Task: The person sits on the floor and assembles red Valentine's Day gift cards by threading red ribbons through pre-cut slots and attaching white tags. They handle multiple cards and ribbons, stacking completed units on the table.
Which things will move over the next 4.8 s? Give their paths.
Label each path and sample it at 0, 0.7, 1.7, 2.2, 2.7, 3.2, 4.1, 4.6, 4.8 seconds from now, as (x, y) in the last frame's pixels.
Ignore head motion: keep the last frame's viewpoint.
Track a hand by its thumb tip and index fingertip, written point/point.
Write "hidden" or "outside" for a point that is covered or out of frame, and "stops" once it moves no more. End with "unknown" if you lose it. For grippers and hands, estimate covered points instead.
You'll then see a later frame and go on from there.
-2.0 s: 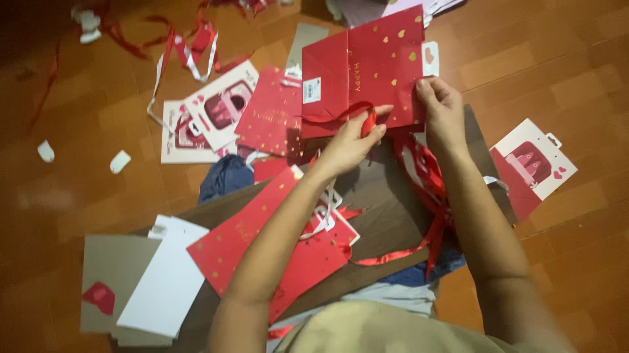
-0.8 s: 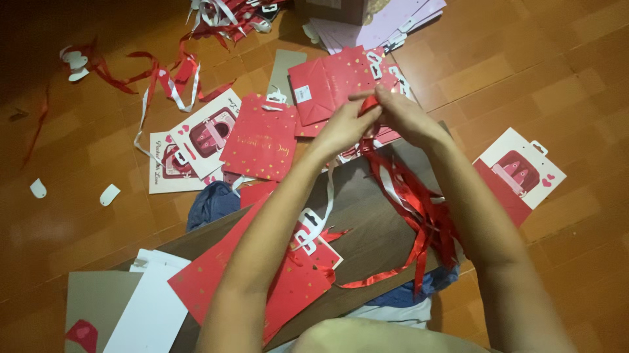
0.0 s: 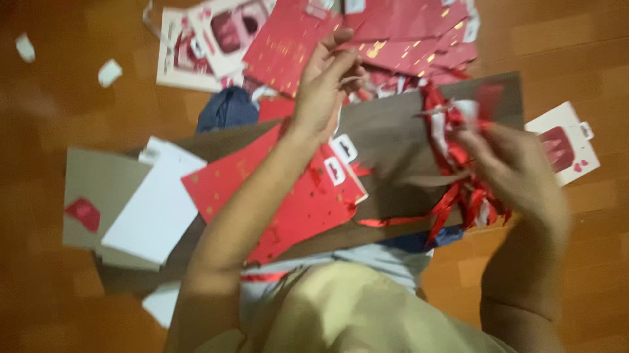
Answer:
red Valentine's gift bag with gold hearts: (277, 194) (260, 177) (243, 165) (245, 157) (250, 163) (259, 156) stops
red ribbon handle: hidden hidden hidden (277, 144) (280, 132) (270, 125) stops
left hand: (350, 49)/(349, 32) (342, 202)/(317, 158) (307, 145)/(294, 131) (261, 155)/(268, 166) (297, 141)/(289, 114) (299, 127)/(294, 125) (303, 131)/(301, 124) (304, 129)/(301, 123) (300, 129)/(295, 125)
right hand: (465, 136)/(460, 141) (333, 166)/(330, 146) (306, 141)/(295, 116) (296, 179)/(291, 127) (312, 149)/(311, 107) (344, 122)/(325, 109) (317, 127)/(322, 121) (322, 130)/(332, 125) (322, 130)/(329, 127)

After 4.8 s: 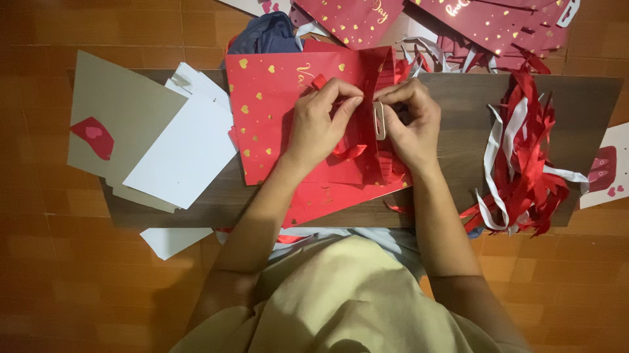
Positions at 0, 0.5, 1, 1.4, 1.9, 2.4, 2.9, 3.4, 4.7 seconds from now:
red Valentine's gift bag with gold hearts: (303, 118) (306, 115) (281, 100) (282, 98) (283, 97) (284, 97) (287, 96) (288, 96) (306, 115)
red ribbon handle: (321, 85) (336, 102) (318, 101) (317, 100) (321, 98) (320, 95) (320, 96) (333, 117) (329, 103)
left hand: (357, 100)/(353, 95) (375, 165)/(370, 120) (354, 116)/(342, 115) (356, 118)/(348, 112) (359, 117)/(354, 109) (359, 116)/(354, 108) (356, 115)/(351, 112) (346, 106)/(339, 106) (377, 135)/(358, 122)
right hand: (379, 107)/(386, 104) (375, 106)/(389, 97) (376, 118)/(377, 104) (370, 118)/(375, 99) (371, 118)/(375, 104) (375, 111)/(379, 102) (376, 115)/(382, 110) (379, 116)/(385, 110) (382, 127)/(379, 115)

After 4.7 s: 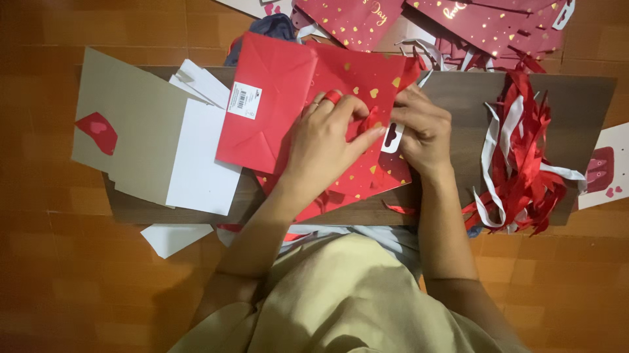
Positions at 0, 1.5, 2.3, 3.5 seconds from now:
red ribbon handle: (332, 97) (337, 83) (332, 85) (332, 87)
red ribbon handle: (370, 124) (365, 145) (365, 144) (355, 149)
left hand: (379, 129)/(359, 116) (373, 122)/(353, 119) (370, 106)/(362, 101) (369, 108)/(368, 101)
right hand: (383, 123)/(380, 111) (361, 151)/(380, 79) (404, 104)/(405, 94) (384, 105)/(389, 99)

